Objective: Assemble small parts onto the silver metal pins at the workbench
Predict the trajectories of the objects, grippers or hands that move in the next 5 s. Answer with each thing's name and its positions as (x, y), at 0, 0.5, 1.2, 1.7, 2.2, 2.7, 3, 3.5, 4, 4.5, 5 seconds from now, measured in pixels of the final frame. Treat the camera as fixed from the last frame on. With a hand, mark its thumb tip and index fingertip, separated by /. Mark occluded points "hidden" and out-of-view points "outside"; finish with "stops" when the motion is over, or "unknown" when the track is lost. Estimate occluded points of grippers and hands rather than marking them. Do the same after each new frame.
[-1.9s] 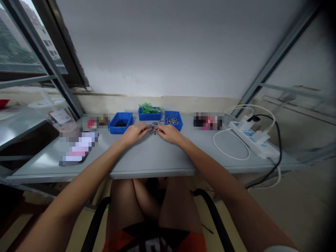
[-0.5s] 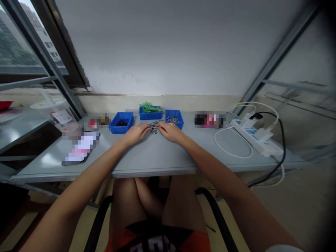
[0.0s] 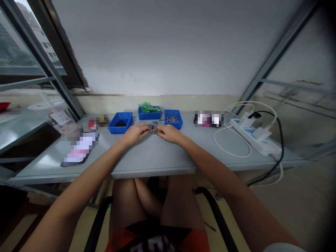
left hand: (150, 131)/(152, 131) (149, 133)/(150, 131) (155, 138)/(155, 136) (154, 137)/(153, 137) (152, 137)/(152, 137) (151, 135)/(151, 136) (151, 135)/(152, 134) (152, 134)/(153, 132) stops
right hand: (157, 133)/(155, 133) (173, 118)/(172, 117) (163, 125)/(160, 124) (161, 128)/(158, 127) (155, 136)/(152, 134) (154, 135)/(152, 136) (156, 133)/(154, 134) (154, 134)/(153, 135) (155, 130)/(153, 130) (156, 130)/(154, 129) (155, 132)/(154, 132)

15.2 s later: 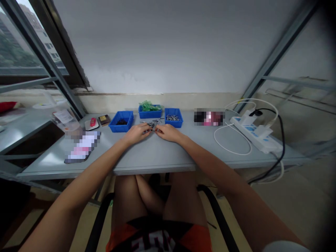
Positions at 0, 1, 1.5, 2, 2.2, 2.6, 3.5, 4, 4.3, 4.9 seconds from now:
left hand: (150, 132)/(152, 131) (150, 132)/(151, 132) (150, 132)/(151, 132) (122, 115)/(120, 112) (123, 116)/(122, 112) (146, 131)/(146, 129) (144, 124)/(144, 125) (147, 126)/(147, 127) stops
right hand: (157, 132)/(155, 132) (157, 131)/(155, 130) (156, 131)/(155, 130) (159, 132)/(158, 131) (159, 132)/(158, 131) (159, 132)/(158, 132) (157, 128)/(156, 125) (156, 128)/(155, 128) (157, 126)/(156, 126) (157, 128)/(156, 129)

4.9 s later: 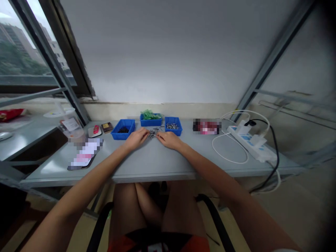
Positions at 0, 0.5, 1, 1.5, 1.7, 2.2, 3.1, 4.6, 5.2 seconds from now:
right hand: (158, 136)/(158, 137) (154, 141)/(154, 143) (152, 140)/(152, 143) (152, 139)/(152, 141) (153, 138)/(152, 140) (155, 137)/(155, 142) (153, 138)/(154, 143) (157, 136)/(156, 140) (156, 139)/(155, 140)

